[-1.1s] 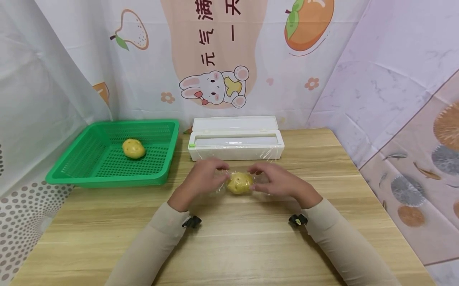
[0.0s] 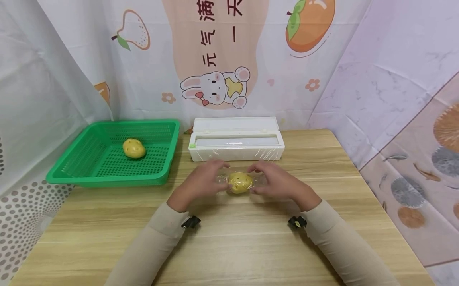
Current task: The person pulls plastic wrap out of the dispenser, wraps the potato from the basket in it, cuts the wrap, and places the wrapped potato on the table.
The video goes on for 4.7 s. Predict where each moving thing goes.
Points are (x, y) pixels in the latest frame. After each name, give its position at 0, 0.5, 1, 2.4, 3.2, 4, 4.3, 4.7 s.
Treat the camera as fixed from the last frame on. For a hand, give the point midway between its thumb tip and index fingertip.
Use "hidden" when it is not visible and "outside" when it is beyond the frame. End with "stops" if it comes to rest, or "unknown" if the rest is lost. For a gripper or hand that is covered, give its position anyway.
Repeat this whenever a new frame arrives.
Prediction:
clear plastic wrap sheet: (240, 172) (211, 173) stops
left hand: (228, 176) (195, 143) stops
right hand: (248, 183) (236, 161) (212, 149) (191, 148) (194, 147) (190, 145) (194, 146) (196, 146)

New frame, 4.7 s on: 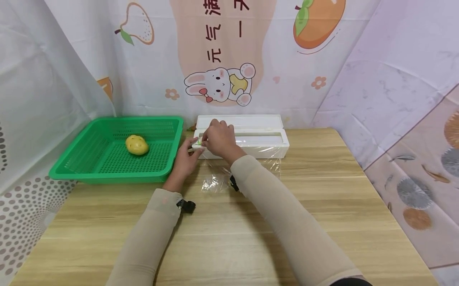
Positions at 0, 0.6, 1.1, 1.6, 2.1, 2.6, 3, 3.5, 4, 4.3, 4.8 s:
green slide cutter: (199, 143) (203, 143) (209, 144) (217, 143) (225, 143) (232, 143) (238, 143) (246, 142) (266, 142) (278, 141) (285, 141)
right hand: (200, 144) (203, 144) (209, 144) (216, 144) (225, 144) (233, 143) (239, 143) (247, 142) (268, 142) (280, 141) (288, 141)

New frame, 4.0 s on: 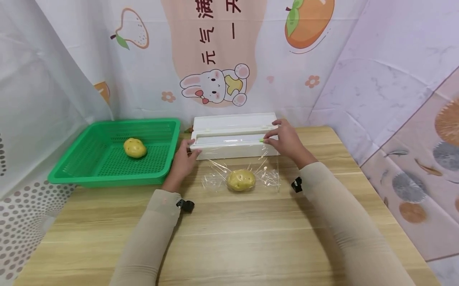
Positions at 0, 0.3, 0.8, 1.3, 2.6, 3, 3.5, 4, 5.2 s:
green slide cutter: (262, 141) (274, 140) (280, 139) stops
left hand: (194, 144) (194, 144) (194, 145) (194, 145) (197, 160) (195, 171) (199, 185) (201, 177) (237, 194)
right hand: (264, 141) (276, 140) (284, 139) (274, 142) (281, 153) (285, 166) (281, 177) (278, 174) (245, 167)

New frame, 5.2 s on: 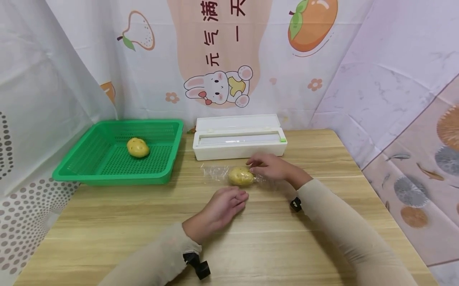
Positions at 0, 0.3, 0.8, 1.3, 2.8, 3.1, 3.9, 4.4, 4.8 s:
yellow potato: (241, 176) (242, 176) (244, 182) (248, 191) (247, 192) (244, 193) (244, 194) stops
clear plastic wrap sheet: (240, 176) (244, 176) (248, 187) (250, 197) (248, 199) (246, 196) (244, 190) stops
left hand: (239, 194) (238, 191) (239, 195) (237, 200) (243, 208) (242, 207) (238, 201) (241, 201) (238, 197)
right hand: (247, 168) (247, 171) (251, 184) (255, 194) (260, 213) (256, 207) (254, 206) (252, 200) (250, 196)

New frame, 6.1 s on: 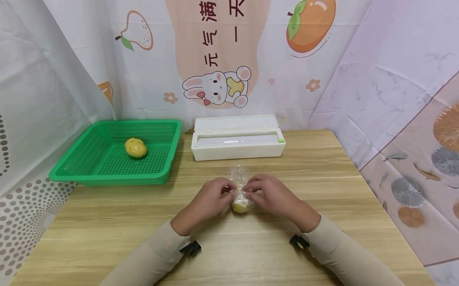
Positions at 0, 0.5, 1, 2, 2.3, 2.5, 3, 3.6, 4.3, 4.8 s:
clear plastic wrap sheet: (241, 193) (242, 193) (240, 192) (241, 191) (242, 191) (242, 191) (245, 194) (245, 194) (251, 202) (246, 204)
right hand: (243, 195) (244, 195) (244, 199) (245, 201) (247, 199) (247, 195) (250, 194) (255, 193) (260, 197) (255, 200)

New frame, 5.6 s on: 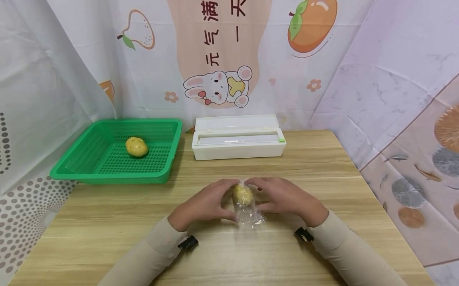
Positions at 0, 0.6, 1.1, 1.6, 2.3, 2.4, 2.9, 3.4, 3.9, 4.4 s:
yellow potato: (243, 194) (243, 196) (245, 198) (244, 201) (246, 203) (247, 205) (242, 201) (244, 197) (241, 191) (243, 187)
clear plastic wrap sheet: (246, 204) (246, 200) (245, 196) (244, 197) (246, 202) (247, 203) (242, 199) (243, 195) (241, 190) (242, 186)
left hand: (238, 202) (240, 196) (239, 195) (238, 198) (243, 200) (243, 200) (238, 194) (239, 196) (239, 191) (238, 185)
right hand: (247, 199) (247, 195) (247, 195) (245, 199) (246, 198) (246, 196) (245, 202) (246, 202) (243, 192) (244, 185)

